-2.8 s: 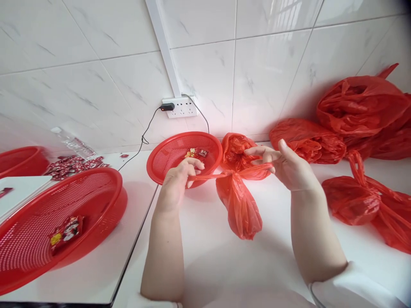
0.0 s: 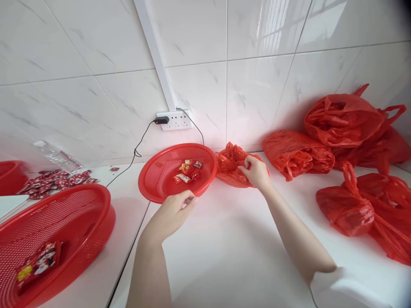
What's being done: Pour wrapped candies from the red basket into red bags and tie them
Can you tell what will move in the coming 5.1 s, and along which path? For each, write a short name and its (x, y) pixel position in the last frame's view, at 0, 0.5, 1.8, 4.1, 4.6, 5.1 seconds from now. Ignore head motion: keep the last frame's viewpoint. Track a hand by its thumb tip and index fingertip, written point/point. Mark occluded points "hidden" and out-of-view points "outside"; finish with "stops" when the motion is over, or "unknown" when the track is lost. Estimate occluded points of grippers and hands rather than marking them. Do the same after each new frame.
bundle of crumpled red bags: (238, 166) (244, 171) (242, 208) (262, 163) stops
thin red plastic bag: hidden hidden (230, 190) (224, 175) (220, 187) (230, 212)
left hand: (198, 199)/(193, 210) (204, 201)/(200, 211) (226, 193)/(224, 177) (185, 178)/(180, 179) (199, 181)/(200, 178) (210, 188)/(212, 189)
right hand: (241, 165)/(248, 169) (241, 170)/(242, 165) (237, 172)/(237, 181) unknown

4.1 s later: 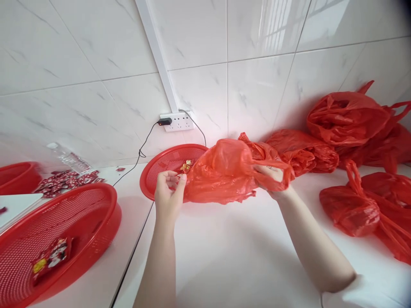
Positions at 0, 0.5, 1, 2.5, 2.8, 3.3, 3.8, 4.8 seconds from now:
thin red plastic bag: (225, 174) (222, 186) (233, 217) (245, 203) (249, 218) (240, 225) (226, 238) (218, 235)
left hand: (187, 176)/(182, 177) (200, 179)/(201, 177) (211, 186)/(212, 187) (188, 199)/(192, 183) (224, 211)/(228, 210) (225, 228)/(217, 215) (210, 251)/(212, 217) (177, 196)/(194, 201)

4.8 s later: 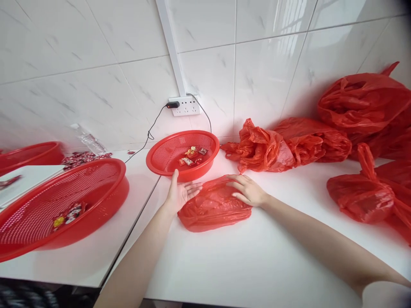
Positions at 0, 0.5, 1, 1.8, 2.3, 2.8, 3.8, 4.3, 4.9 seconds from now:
round red plastic basket: (183, 155) (184, 148) (191, 136) (195, 145) (202, 143) (206, 145) (192, 144) stops
red and gold wrapped candy: hidden (199, 141) (203, 154) (211, 182) (212, 193) stops
long white wrapped candy: (187, 161) (187, 161) (187, 161) (187, 161) (200, 179) (213, 170) (219, 170) (209, 171) (204, 181)
left hand: (178, 169)/(194, 178) (188, 185)/(192, 179) (194, 189)/(199, 182) (193, 189)/(198, 184) (199, 192)/(204, 183) (197, 192)/(201, 184) (191, 188)/(195, 180) stops
right hand: (233, 195)/(227, 186) (211, 183)/(204, 178) (209, 191)/(209, 170) (214, 183)/(213, 182) (214, 186)/(212, 183) (216, 178)/(218, 175) (221, 170)/(219, 178) (213, 181)/(216, 189) (211, 194)/(217, 200)

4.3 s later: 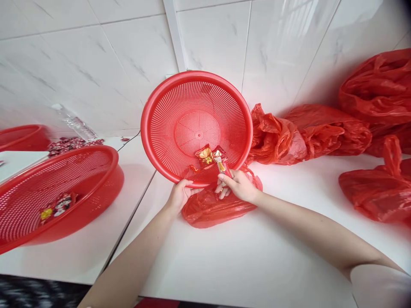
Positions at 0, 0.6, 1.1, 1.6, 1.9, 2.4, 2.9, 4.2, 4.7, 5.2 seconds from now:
long white wrapped candy: (220, 165) (215, 178) (226, 177) (228, 165) (224, 169) (238, 169) (234, 169) (231, 188) (227, 177) (216, 173)
right hand: (218, 175)/(221, 183) (216, 190)/(221, 196) (224, 179)/(226, 195) (226, 171)/(221, 182) (223, 171)/(222, 189) (223, 174)/(216, 169) (229, 166)/(227, 185) (225, 175)/(233, 203) (225, 173)/(220, 192) (225, 163)/(219, 176)

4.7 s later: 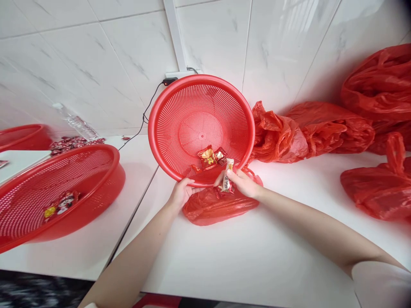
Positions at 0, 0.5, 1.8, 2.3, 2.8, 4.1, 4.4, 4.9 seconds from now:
long white wrapped candy: (228, 175) (217, 171) (225, 163) (226, 167) (224, 168) (229, 163) (228, 163) (233, 157)
right hand: (225, 171)/(221, 190) (226, 161)/(219, 174) (222, 170)/(221, 180) (224, 174)/(226, 188) (222, 172)/(220, 188) (220, 174)/(220, 189) (220, 174)/(221, 189) (225, 171)/(230, 183)

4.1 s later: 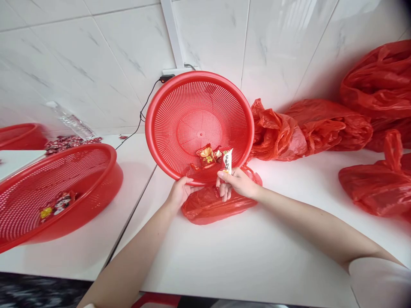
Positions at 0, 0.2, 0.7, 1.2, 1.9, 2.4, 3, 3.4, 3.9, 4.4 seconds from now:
round red plastic basket: (200, 129) (200, 129) (199, 130) (198, 130) (187, 121) (189, 116) (213, 116) (202, 117) (187, 120) (211, 115)
long white wrapped candy: (227, 162) (227, 162) (232, 156) (229, 191) (214, 184) (215, 188) (223, 189) stops
dark red and silver candy: (218, 153) (218, 153) (218, 153) (218, 153) (218, 153) (218, 153) (227, 151) (232, 151) (220, 172) (213, 194)
gold foil candy with red edges: (206, 154) (206, 154) (206, 154) (206, 154) (206, 154) (206, 154) (206, 154) (206, 154) (206, 154) (227, 156)
left hand: (194, 179)/(201, 171) (194, 180)/(201, 171) (193, 179)/(197, 173) (193, 179)/(198, 171) (189, 176)/(194, 166) (190, 177)/(194, 165) (199, 183)/(203, 171) (194, 180)/(198, 168) (190, 176)/(194, 169) (199, 181)/(203, 169)
right hand: (218, 172)/(218, 187) (218, 173)/(220, 188) (224, 170)/(229, 182) (231, 191)/(228, 187) (223, 186)/(229, 193) (221, 189)/(223, 193) (231, 164)/(227, 154) (234, 147)/(234, 152) (225, 177)/(218, 168) (221, 190)/(214, 166)

